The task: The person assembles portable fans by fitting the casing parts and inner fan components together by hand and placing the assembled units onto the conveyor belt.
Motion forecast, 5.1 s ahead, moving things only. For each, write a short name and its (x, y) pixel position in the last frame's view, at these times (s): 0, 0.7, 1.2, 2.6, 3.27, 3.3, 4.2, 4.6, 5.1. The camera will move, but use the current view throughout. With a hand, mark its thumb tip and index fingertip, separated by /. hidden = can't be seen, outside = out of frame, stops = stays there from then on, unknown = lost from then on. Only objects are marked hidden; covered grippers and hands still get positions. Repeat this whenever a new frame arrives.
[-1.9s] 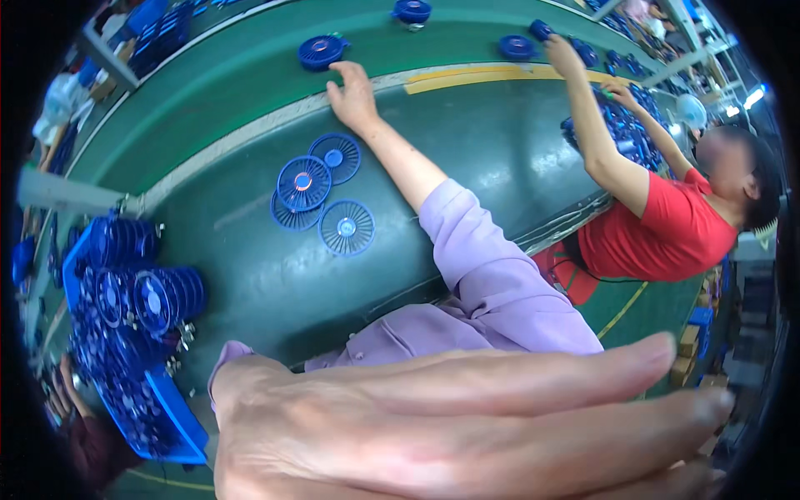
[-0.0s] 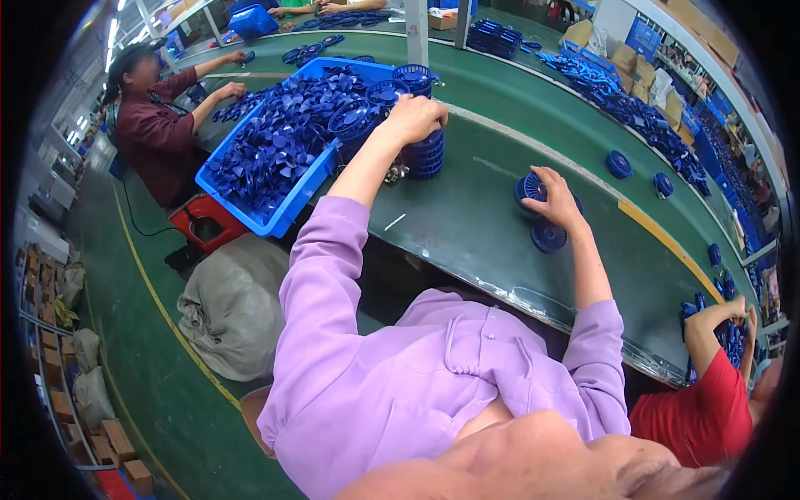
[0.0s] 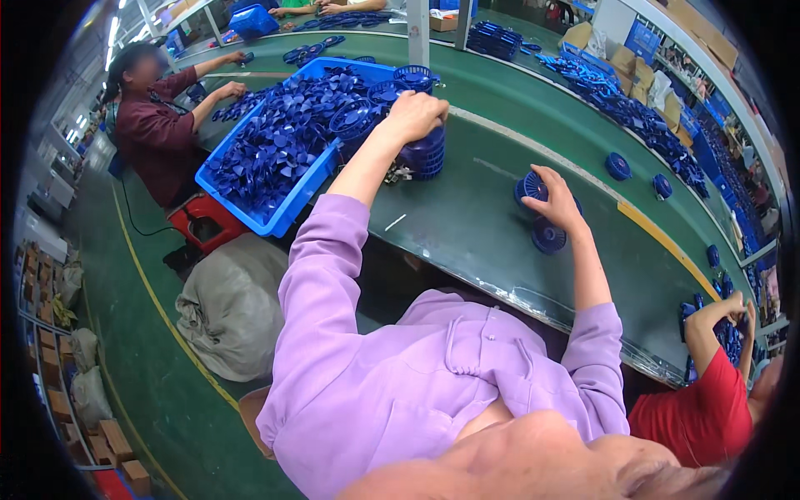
blue round fan grille: (534, 191) (462, 134) (521, 111) (516, 137) (532, 125) (542, 125) (584, 124) stops
blue round fan grille: (536, 194) (536, 194) (536, 194) (536, 194) (536, 194) (536, 194) (534, 171) (515, 146) (510, 160)
blue fan casing with blades: hidden (472, 159) (504, 137) (504, 146) (530, 126) (540, 126) (582, 123) stops
blue fan casing with blades: hidden (354, 126) (354, 126) (354, 126) (354, 126) (354, 126) (353, 128) (405, 99) (498, 173)
left hand: (438, 119)/(439, 115) (462, 143)/(486, 150) (473, 148)/(491, 148) (465, 156)/(484, 164) (494, 169)/(503, 171) (502, 174)/(509, 174) (349, 119)/(343, 117) (384, 92)/(382, 84) (482, 150)/(503, 155)
right hand: (526, 202)/(534, 166) (481, 181)/(488, 136) (488, 178)/(502, 147) (470, 182)/(486, 154) (516, 156)/(529, 135) (526, 152)/(541, 132) (540, 172)/(530, 165) (518, 146)/(509, 141) (514, 167)/(515, 140)

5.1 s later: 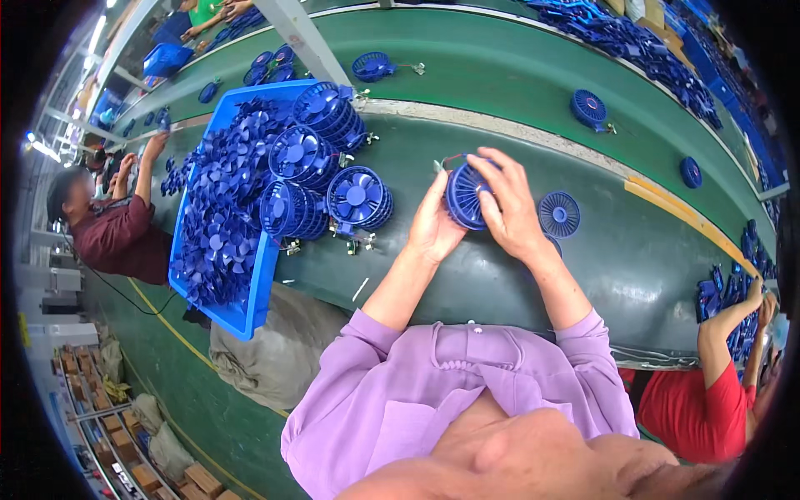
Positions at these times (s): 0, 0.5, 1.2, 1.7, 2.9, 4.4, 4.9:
blue round fan grille: (472, 195) (472, 193) (495, 182) (505, 176) (678, 132) stops
blue round fan grille: (559, 214) (559, 214) (559, 214) (559, 214) (575, 206) (568, 146) (579, 146)
blue fan casing with blades: (464, 196) (461, 194) (485, 181) (495, 174) (677, 134) stops
blue fan casing with blades: (372, 66) (372, 66) (372, 66) (372, 66) (442, 78) (525, 146) (539, 144)
left hand: (436, 172)/(465, 167) (431, 181)/(440, 160) (499, 196)/(477, 161) (474, 171)/(456, 136) (451, 71)/(451, 62) (495, 133)/(496, 126) (503, 146)/(494, 131)
right hand: (481, 195)/(476, 159) (462, 211)/(466, 161) (505, 171)/(471, 163) (494, 208)/(501, 144) (544, 224)/(556, 188) (511, 165)/(517, 126) (513, 159)/(510, 128)

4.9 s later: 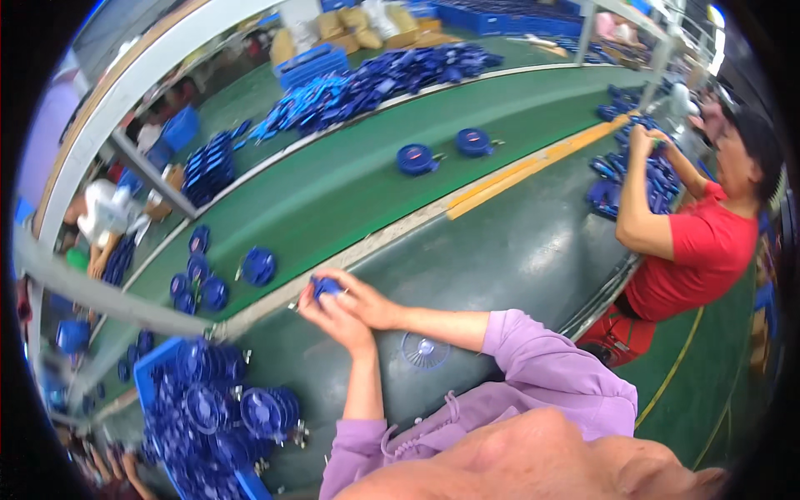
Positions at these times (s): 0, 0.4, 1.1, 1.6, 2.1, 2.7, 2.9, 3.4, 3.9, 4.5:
blue round fan grille: (329, 291) (354, 216) (411, 147) stops
blue round fan grille: (425, 346) (425, 346) (390, 324) (318, 289) (308, 298) (310, 296) (304, 301) (299, 303) (302, 297) (319, 262)
blue fan casing with blades: (325, 294) (348, 222) (411, 149) stops
blue fan casing with blades: (259, 266) (259, 266) (291, 264) (310, 313) (285, 321) (293, 307) (288, 312) (285, 311) (293, 302) (311, 267)
left hand: (325, 294)/(312, 286) (323, 258)/(309, 251) (282, 257)/(277, 258) (303, 282)/(321, 263) (305, 287)/(310, 280) (330, 288)/(312, 283) (302, 293)/(297, 279) (298, 300)/(293, 285) (324, 294)/(301, 282) (326, 252)/(312, 236)
right hand: (337, 299)/(322, 272) (366, 223)/(366, 183) (407, 331)/(386, 312) (332, 270)/(319, 243) (329, 302)/(317, 260) (333, 264)/(318, 282) (330, 300)/(316, 261) (321, 304)/(313, 266) (327, 283)/(310, 284) (333, 240)/(331, 227)

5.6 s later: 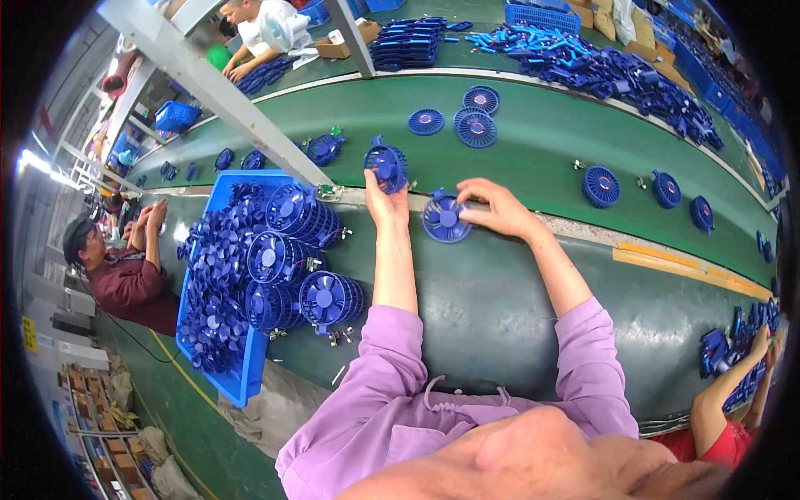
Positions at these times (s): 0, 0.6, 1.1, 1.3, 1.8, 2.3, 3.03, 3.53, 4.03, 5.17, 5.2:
blue fan casing with blades: (385, 167) (405, 170) (444, 179) (455, 183) (450, 180) (645, 199) (645, 199) (645, 199) hidden hidden hidden
blue round fan grille: (426, 121) (441, 125) (455, 176) (464, 180) (455, 178) (646, 197) (646, 197) (646, 197) hidden hidden hidden
blue round fan grille: (481, 100) (481, 100) (481, 100) (481, 100) (481, 100) (481, 100) (542, 109) (545, 168) (517, 247) (512, 250) (520, 248)
blue fan casing with blades: (324, 150) (324, 150) (324, 150) (324, 150) (324, 150) (324, 150) (324, 150) (324, 150) (324, 150) (478, 193) (488, 201)
blue round fan grille: (474, 126) (474, 126) (474, 126) (474, 126) (474, 126) (474, 126) (474, 126) (526, 184) (511, 256) (535, 248) (535, 248)
blue round fan grille: hidden hidden hidden hidden hidden hidden hidden hidden (562, 254) (581, 272) (581, 272)
blue round fan grille: hidden hidden hidden hidden hidden hidden hidden (574, 195) (555, 284) (547, 306) (547, 306)
left hand: (363, 170)/(374, 161) (380, 171)/(396, 154) (427, 155)/(452, 147) (436, 161)/(461, 153) (466, 180)/(440, 156) (494, 193)/(486, 172) (501, 209)/(500, 192) (504, 206)/(502, 190) (502, 207)/(500, 192) (463, 158)/(465, 158) (470, 161)/(475, 164)
right hand: (463, 217)/(463, 203) (430, 140)/(441, 121) (445, 196)/(451, 144) (453, 207)/(460, 149) (477, 167)/(453, 156) (528, 141)/(544, 124) (543, 112)/(550, 96) (554, 165)/(554, 155) (540, 236)/(541, 219) (529, 192)/(529, 177) (528, 189)/(529, 174)

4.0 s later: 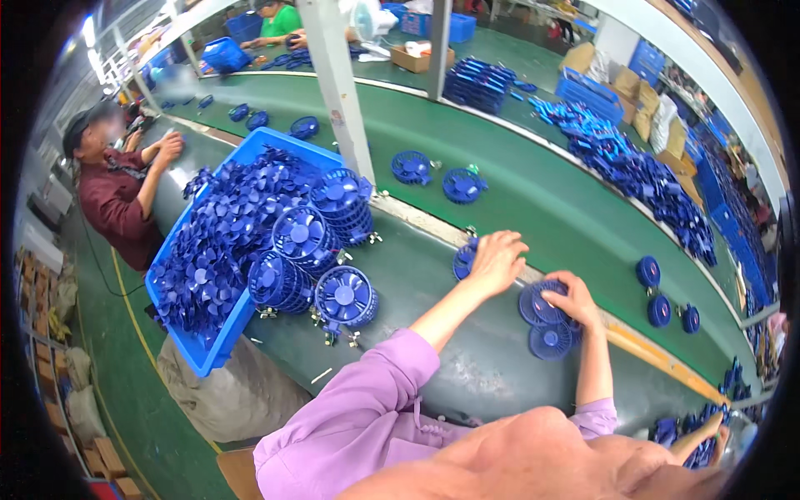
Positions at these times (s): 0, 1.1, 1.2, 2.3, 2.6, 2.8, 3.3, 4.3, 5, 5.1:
blue fan casing with blades: (470, 261) (470, 261) (470, 261) (470, 261) (470, 261) (462, 268) (481, 283) (519, 290) (543, 288) (544, 290)
blue round fan grille: (554, 297) (582, 293) (588, 293) (586, 287) (619, 288) (674, 320) stops
blue fan casing with blades: (462, 185) (536, 245) (546, 255) (583, 287) (616, 287) (671, 320) stops
blue round fan grille: (539, 304) (540, 305) (540, 305) (540, 305) (540, 305) (540, 305) (525, 294) (528, 290) (548, 289) (549, 292)
blue round fan grille: (565, 315) (585, 332) stops
blue round fan grille: (550, 339) (533, 350) stops
left hand: (519, 261)/(522, 247) (501, 207)/(500, 207) (506, 212)/(507, 216) (501, 235)/(500, 229) (490, 245)/(490, 230) (461, 250)/(463, 235) (476, 256)/(474, 252) (507, 254)/(521, 257) (531, 287)/(529, 260) (534, 292)/(530, 264)
right hand: (543, 295)/(547, 281) (553, 256)/(558, 243) (554, 253)/(559, 240) (506, 257)/(517, 231) (583, 271)/(608, 260) (543, 312)/(567, 284) (504, 312)/(532, 270) (504, 311)/(534, 266) (542, 297)/(540, 265) (545, 293)/(537, 264)

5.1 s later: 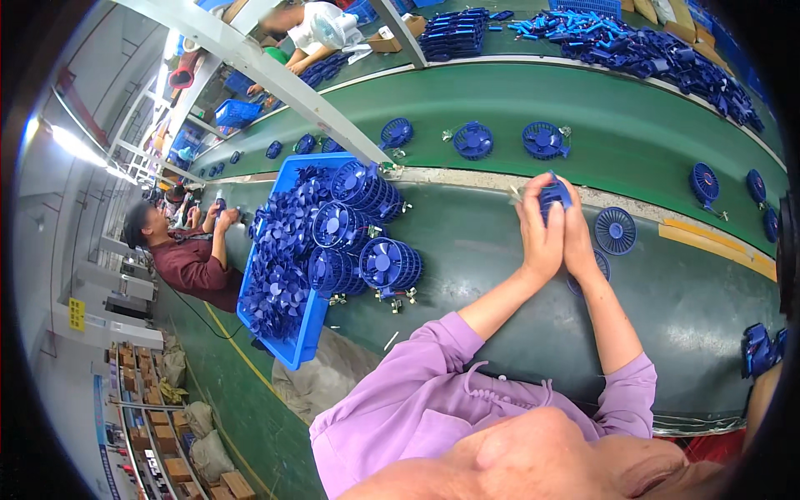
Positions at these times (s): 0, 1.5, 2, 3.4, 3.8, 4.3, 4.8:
blue fan casing with blades: (550, 199) (667, 196) stops
blue round fan grille: (556, 199) (669, 194) stops
blue round fan grille: (615, 230) (618, 225) (625, 212) (543, 197) (543, 196) (600, 176) (664, 173)
blue fan casing with blades: (542, 140) (581, 158) (566, 179) (542, 197) (542, 199) (597, 179) (663, 176)
left hand: (555, 206)/(542, 179) (564, 144)/(558, 136) (551, 161)/(558, 160) (550, 189)/(545, 176) (554, 195)/(547, 180) (567, 196)/(555, 173) (567, 202)/(563, 189)
right hand: (566, 204)/(558, 178) (613, 229)/(626, 196) (630, 203)/(638, 198) (570, 194)/(563, 166) (567, 190)/(563, 165) (605, 173)/(613, 144) (607, 289)/(610, 248)

